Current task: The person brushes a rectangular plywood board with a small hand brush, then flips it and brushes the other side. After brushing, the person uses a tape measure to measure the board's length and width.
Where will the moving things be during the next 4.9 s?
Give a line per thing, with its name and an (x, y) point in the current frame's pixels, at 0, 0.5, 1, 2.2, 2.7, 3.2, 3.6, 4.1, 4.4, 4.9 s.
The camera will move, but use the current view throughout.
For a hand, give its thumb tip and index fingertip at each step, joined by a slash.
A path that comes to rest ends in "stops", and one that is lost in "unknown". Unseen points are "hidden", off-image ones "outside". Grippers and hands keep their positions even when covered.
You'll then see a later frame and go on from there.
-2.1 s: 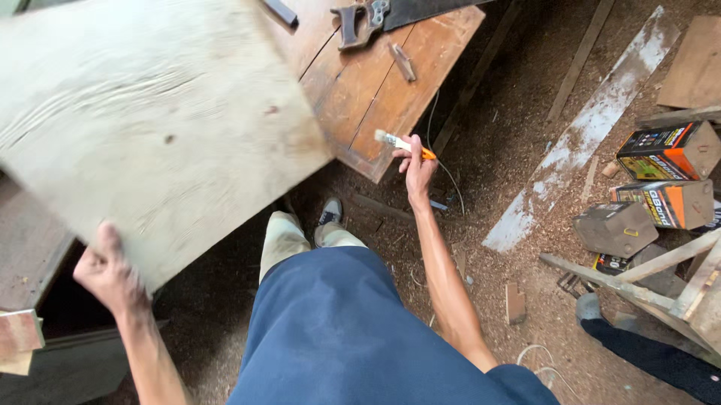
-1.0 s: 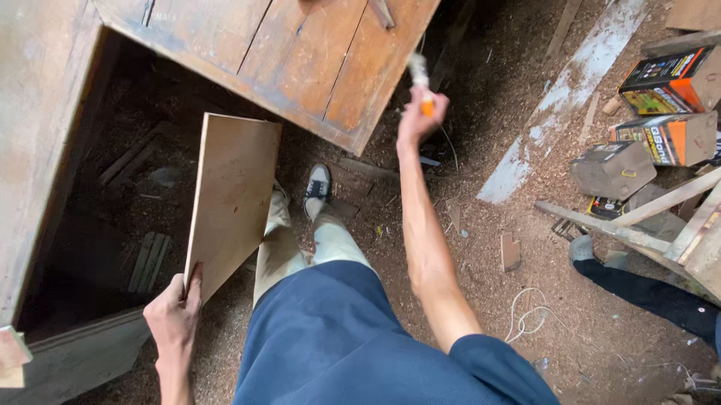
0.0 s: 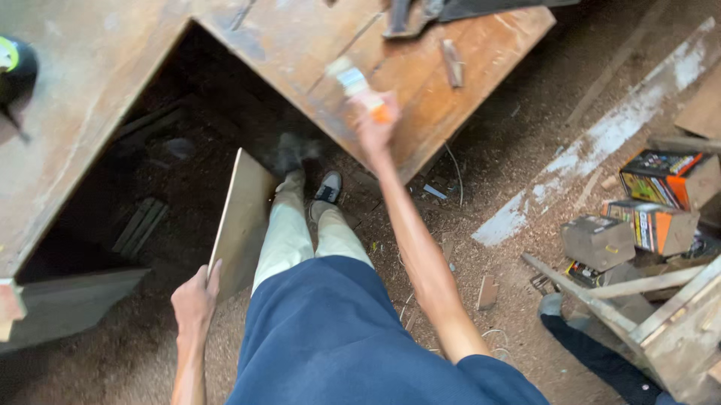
rectangular plywood board: (242, 223) (247, 213) (244, 215) (223, 222) (221, 227) (220, 217) (167, 229) (215, 192) (331, 172) (367, 200)
small brush with orange-tipped handle: (360, 90) (336, 108) (356, 105) (290, 93) (250, 118) (354, 62) stops
left hand: (220, 263)/(210, 279) (227, 259)/(222, 274) (228, 257)/(221, 270) (208, 265)/(204, 280) (209, 269)/(204, 286) (204, 264)/(205, 277) (106, 298)/(111, 303) (114, 274)/(123, 293) (235, 206)/(227, 221) (289, 207)/(267, 216)
right hand: (353, 108)/(360, 105) (357, 117)/(364, 119) (371, 120)/(375, 122) (308, 105)/(314, 104) (287, 116)/(292, 118) (323, 36)/(317, 38) (300, 155)/(302, 152) (348, 182)/(347, 173) (418, 190)/(417, 185) (436, 231)/(432, 232)

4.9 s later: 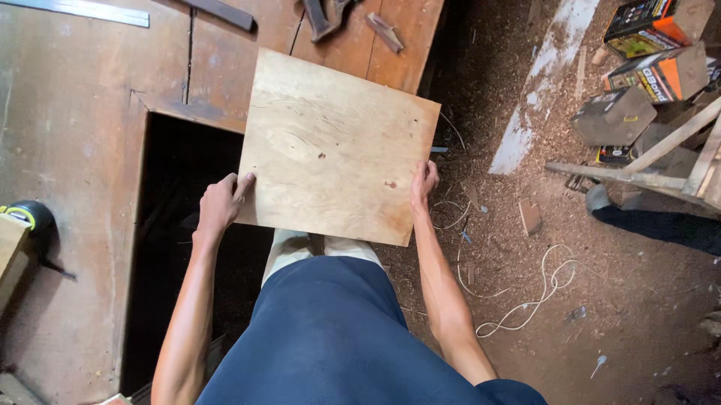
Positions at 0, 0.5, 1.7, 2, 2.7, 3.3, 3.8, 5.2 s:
rectangular plywood board: (336, 149) (335, 137) (343, 141) (355, 150) (355, 150) (347, 140) (359, 120) (360, 82)
left hand: (253, 174)/(239, 192) (247, 173)/(236, 186) (256, 186)/(248, 188) (258, 186)/(255, 189) (255, 185)/(255, 188) (253, 179)/(251, 182) (258, 177)/(253, 177) (236, 143)/(234, 143)
right hand: (422, 160)/(419, 163) (418, 153)/(421, 151) (381, 160)/(388, 155) (339, 91)/(339, 83) (398, 177)/(424, 175) (411, 183)/(424, 185) (409, 171)/(427, 173) (311, 108)/(319, 87)

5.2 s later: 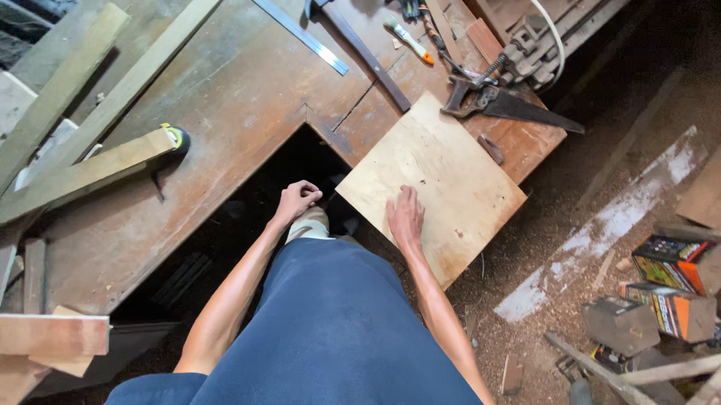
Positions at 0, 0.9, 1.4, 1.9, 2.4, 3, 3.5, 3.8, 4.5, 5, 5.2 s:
rectangular plywood board: (434, 189) (416, 231) stops
black and yellow tape measure: (175, 139) (175, 139) (155, 114) (291, 190) (390, 291) (369, 283) (366, 281) (363, 281) (448, 344) (460, 346) (461, 345)
left hand: (319, 192)/(317, 191) (219, 155)/(197, 151) (185, 118)/(154, 126) (302, 204)/(288, 183) (364, 288)/(367, 271) (331, 246)/(332, 249) (320, 234)/(316, 230) (319, 233)/(317, 230) (317, 229)/(315, 228) (324, 235)/(321, 233) (325, 234)/(322, 232)
right hand: (392, 197)/(406, 185) (296, 177)/(308, 166) (282, 179)/(289, 173) (302, 191)/(306, 182) (369, 287)/(382, 266) (355, 288)/(366, 267) (356, 284)/(368, 266) (352, 283)/(366, 266) (434, 340)/(443, 324) (432, 337)/(446, 328) (442, 329)/(446, 324)

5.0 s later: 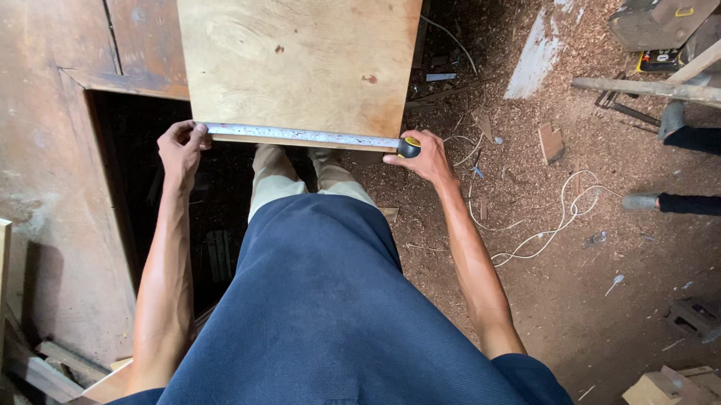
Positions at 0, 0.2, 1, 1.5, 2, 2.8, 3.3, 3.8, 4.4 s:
black and yellow tape measure: (409, 147) (411, 145) (415, 145) (416, 148) (417, 150) (419, 154) (421, 155) (440, 161) (432, 154)
right hand: (390, 158)/(403, 141) (398, 145)/(403, 137) (406, 146)/(408, 140) (408, 147)/(410, 139) (410, 146)/(409, 145) (412, 148)/(409, 142) (414, 144)/(410, 145) (425, 154)/(427, 150) (417, 150)/(419, 145)

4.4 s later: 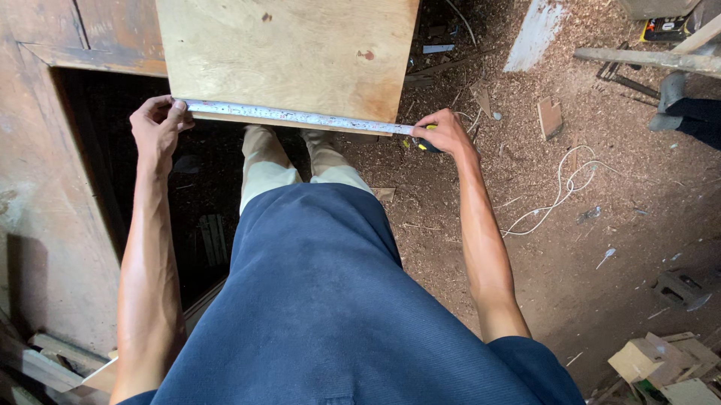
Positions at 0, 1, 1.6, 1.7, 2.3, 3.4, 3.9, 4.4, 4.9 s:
black and yellow tape measure: (429, 139) (447, 124) (446, 119) (447, 119) (450, 120) (469, 119) (481, 119) (482, 112) (478, 112)
left hand: (181, 101)/(181, 100) (205, 90)/(201, 89) (207, 73)/(199, 73) (205, 73)/(198, 73) (202, 77)/(196, 75) (201, 82)/(203, 90) (202, 77)/(207, 89) (231, 55)/(228, 55) (240, 59)/(239, 58)
right hand: (414, 134)/(416, 129) (429, 121)/(429, 117) (434, 114)/(431, 121) (435, 115)/(431, 118) (441, 117)/(432, 117) (454, 109)/(443, 122) (463, 112)/(454, 116) (462, 117)/(458, 128) (456, 116)/(458, 128)

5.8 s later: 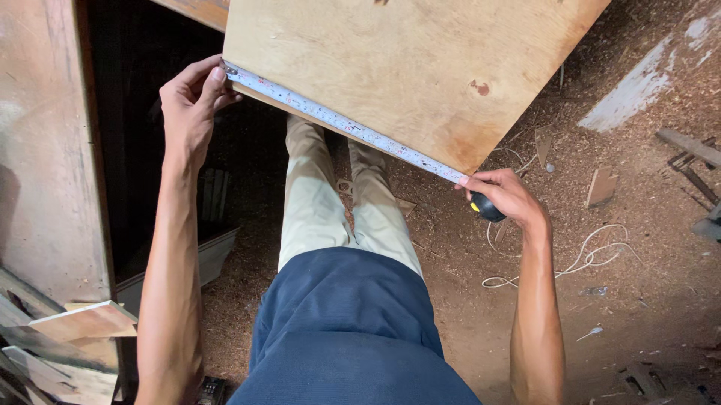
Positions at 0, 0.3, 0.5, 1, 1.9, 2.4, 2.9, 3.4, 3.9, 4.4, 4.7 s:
black and yellow tape measure: (487, 205) (483, 205) (484, 205) (487, 201) (486, 197) (484, 190) (483, 191) (485, 189) (485, 187) stops
left hand: (221, 68)/(227, 57) (222, 66)/(227, 56) (239, 72)/(223, 49) (310, 131)/(305, 107) (316, 135)/(316, 102) (303, 124)/(305, 95) (300, 121)/(304, 96) (301, 118)/(306, 95) (287, 98)/(284, 85) (209, 19)/(210, 12) (205, 24)/(208, 21)
right hand: (462, 182)/(460, 191) (461, 181)/(460, 189) (461, 180)/(460, 187) (464, 179)/(462, 184) (465, 173)/(463, 178) (469, 172)/(459, 169) (467, 171)/(461, 175) (468, 171)/(461, 170) (467, 171)/(459, 166) (464, 169)/(455, 163) (461, 167)/(453, 163)

